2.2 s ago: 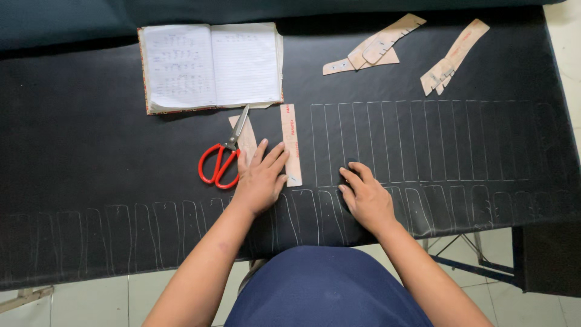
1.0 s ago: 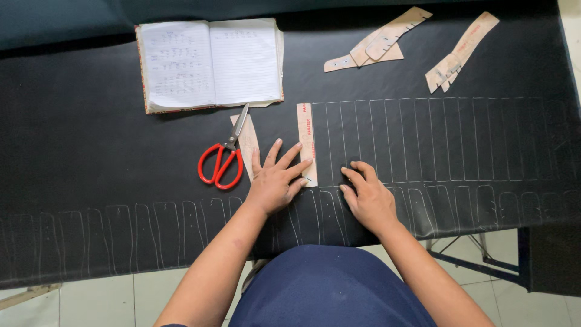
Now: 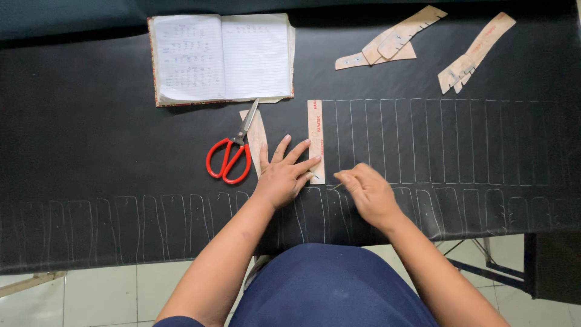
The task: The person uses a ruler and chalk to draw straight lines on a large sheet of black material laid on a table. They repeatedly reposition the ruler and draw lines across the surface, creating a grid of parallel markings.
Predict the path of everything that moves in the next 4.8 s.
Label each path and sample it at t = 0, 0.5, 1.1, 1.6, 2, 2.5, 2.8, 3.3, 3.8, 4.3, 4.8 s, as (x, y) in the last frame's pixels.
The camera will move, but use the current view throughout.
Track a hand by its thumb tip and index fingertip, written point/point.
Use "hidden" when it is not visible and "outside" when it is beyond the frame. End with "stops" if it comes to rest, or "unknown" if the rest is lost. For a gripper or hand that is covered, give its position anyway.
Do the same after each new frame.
thin chalk marking stick: (337, 186) (319, 186) (319, 176) (311, 167) (315, 102) (320, 97) (339, 105) hidden hidden hidden hidden
left hand: (311, 177)/(319, 160) (313, 177)/(319, 160) (347, 197)/(344, 185) (352, 194)/(354, 184) (345, 172)/(339, 173) (345, 173)/(339, 174) (321, 183)/(323, 169) (302, 183)/(303, 152) stops
right hand: (346, 178)/(340, 178) (327, 190)/(324, 185) (316, 169)/(320, 169) (313, 168)/(315, 167) (313, 98)/(316, 98) (319, 96)/(322, 95) (344, 109)/(341, 103) (319, 168)/(316, 146) stops

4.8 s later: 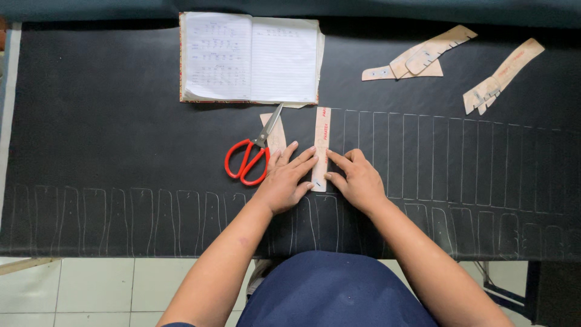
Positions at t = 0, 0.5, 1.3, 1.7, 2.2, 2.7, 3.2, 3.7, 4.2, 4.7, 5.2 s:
thin chalk marking stick: hidden hidden (320, 192) (333, 167) (316, 183) (314, 176) (322, 115) (336, 102) hidden hidden hidden
red-handled scissors: (257, 145) (257, 145) (257, 145) (257, 145) (257, 145) (257, 145) (257, 145) (257, 145) (250, 134) (238, 116) (223, 120)
tapered cardboard pattern piece: (276, 148) (276, 148) (276, 148) (276, 148) (276, 148) (276, 148) (276, 148) (276, 148) (271, 135) (263, 151) (244, 152)
left hand: (310, 187)/(317, 159) (310, 187)/(320, 161) (311, 186)/(319, 162) (320, 184)/(323, 172) (348, 206)/(347, 197) (352, 206)/(351, 197) (350, 176)/(330, 156) (348, 178)/(340, 175) (303, 185)/(308, 154) (268, 172)/(277, 141) (312, 114)/(328, 99)
right hand: (328, 176)/(327, 151) (328, 176)/(328, 151) (328, 195)/(324, 189) (340, 175)/(339, 170) (314, 177)/(319, 176) (315, 174)/(317, 173) (322, 115)/(326, 115) (335, 97)/(339, 94) (329, 175)/(335, 151) (311, 190)/(331, 160) (308, 196)/(325, 162)

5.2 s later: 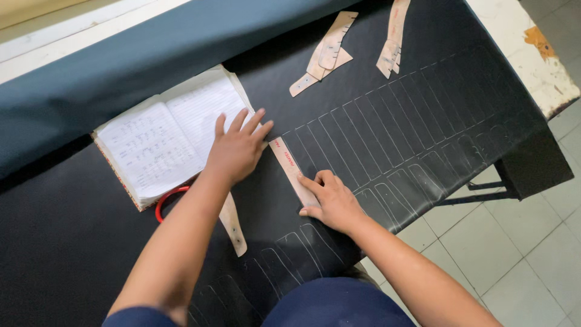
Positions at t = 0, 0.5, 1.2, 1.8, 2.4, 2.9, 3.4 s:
straight cardboard ruler strip: (295, 175) (297, 176) (292, 237) (278, 180) (277, 178) stops
open notebook: (178, 134) (149, 158) (131, 161) stops
left hand: (264, 143)/(269, 123) (235, 168)/(233, 145) (281, 216)/(290, 218) (293, 222)/(274, 183) (287, 215)/(271, 181) stops
right hand: (303, 215)/(299, 178) (307, 212)/(310, 172) (306, 205)/(302, 198) (316, 208)/(306, 194) (312, 208)/(293, 191) stops

